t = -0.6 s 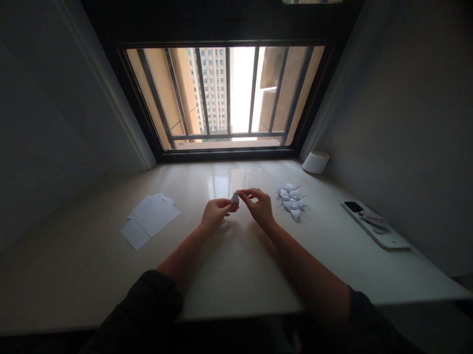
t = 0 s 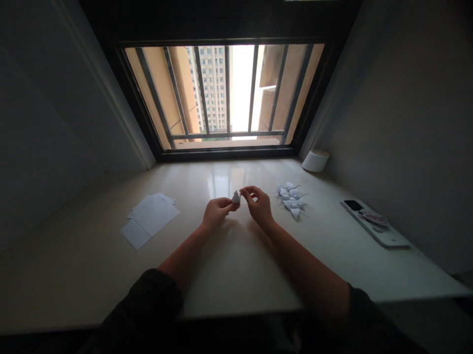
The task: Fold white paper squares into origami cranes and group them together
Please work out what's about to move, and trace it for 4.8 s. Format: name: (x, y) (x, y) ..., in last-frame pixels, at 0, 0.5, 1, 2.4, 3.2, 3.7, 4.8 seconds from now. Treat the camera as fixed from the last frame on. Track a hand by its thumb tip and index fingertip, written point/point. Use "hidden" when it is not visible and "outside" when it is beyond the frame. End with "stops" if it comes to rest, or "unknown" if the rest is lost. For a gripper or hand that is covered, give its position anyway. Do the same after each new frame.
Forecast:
white origami crane: (236, 198) (234, 196) (231, 193) (228, 191) (229, 192) (225, 190) (229, 192)
left hand: (239, 204)/(238, 205) (237, 201)/(237, 203) (235, 197)/(236, 200) (232, 196)/(233, 198) (234, 197)/(234, 200) (231, 194)/(232, 198) (235, 196)/(236, 201)

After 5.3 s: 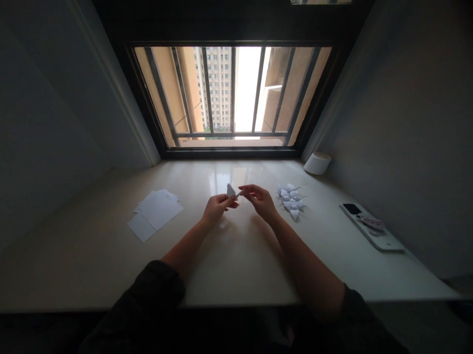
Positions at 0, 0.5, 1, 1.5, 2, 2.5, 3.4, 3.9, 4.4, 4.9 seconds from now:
right hand: (244, 193)/(240, 189) (242, 194)/(240, 191) (244, 197)/(243, 195) (245, 196)/(244, 195) (246, 196)/(244, 195) (247, 196)/(246, 195) (244, 192)/(243, 194) (244, 192)/(243, 193) (244, 194)/(243, 195) (244, 196)/(244, 199)

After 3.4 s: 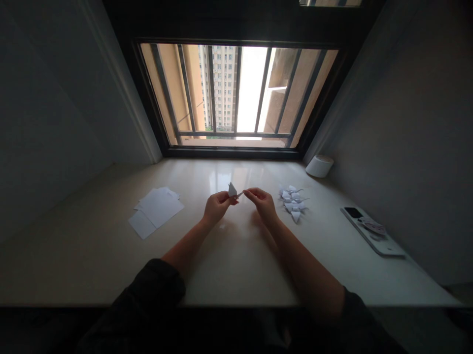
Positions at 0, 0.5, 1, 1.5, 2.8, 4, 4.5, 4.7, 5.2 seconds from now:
right hand: (246, 192)/(245, 193) (246, 192)/(245, 193) (245, 194)/(245, 195) (246, 196)/(246, 199) (239, 197)/(239, 198) (236, 203)/(235, 202) stops

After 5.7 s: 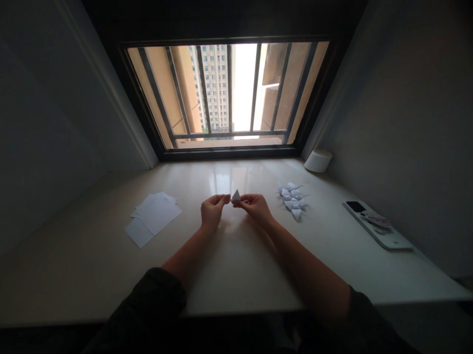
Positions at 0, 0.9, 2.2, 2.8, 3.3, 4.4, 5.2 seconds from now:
left hand: (229, 196)/(229, 197) (230, 196)/(229, 199) (236, 200)/(236, 201) (234, 199)/(234, 200) (234, 200)/(234, 202) (233, 198)/(234, 201) (233, 197)/(233, 208)
right hand: (234, 201)/(233, 201) (236, 200)/(235, 201) (237, 198)/(237, 202) (241, 193)/(238, 195) (242, 191)/(240, 191) (238, 195)/(241, 201) (238, 197)/(237, 207)

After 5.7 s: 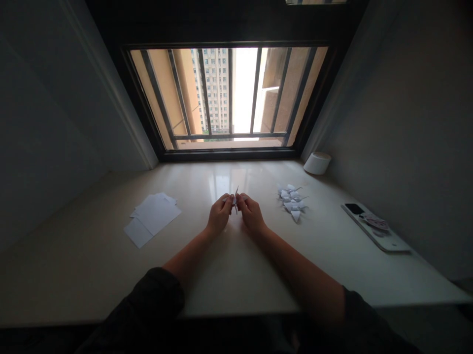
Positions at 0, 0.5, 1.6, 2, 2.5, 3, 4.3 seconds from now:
left hand: (233, 197)/(234, 206) (232, 194)/(232, 205) (228, 191)/(227, 202) (228, 190)/(227, 201) (225, 192)/(229, 201) (227, 191)/(232, 194) (240, 200)/(240, 200)
right hand: (238, 196)/(237, 207) (241, 192)/(239, 205) (243, 191)/(238, 202) (242, 192)/(237, 202) (245, 195)/(243, 181) (245, 196)/(237, 188) (246, 198)/(240, 200)

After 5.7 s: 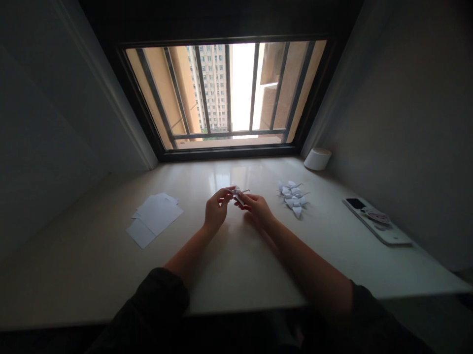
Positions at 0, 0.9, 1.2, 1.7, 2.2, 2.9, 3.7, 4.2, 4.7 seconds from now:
white origami crane: (237, 194) (235, 195) (236, 196) (235, 197) (236, 197) (229, 193) (234, 198) (252, 191) (296, 212)
left hand: (234, 195)/(236, 191) (231, 196)/(233, 192) (231, 197)/(234, 193) (230, 197)/(233, 192) (231, 196)/(234, 193) (230, 196)/(230, 188) (233, 198)/(233, 193) (241, 203)/(231, 182) (244, 207)/(242, 195)
right hand: (240, 193)/(236, 201) (235, 200)/(234, 203) (233, 205)/(234, 203) (233, 207)/(235, 203) (234, 205)/(236, 203) (236, 204)/(236, 202) (247, 194)/(245, 195) (265, 187)/(265, 188) (307, 209)/(307, 208)

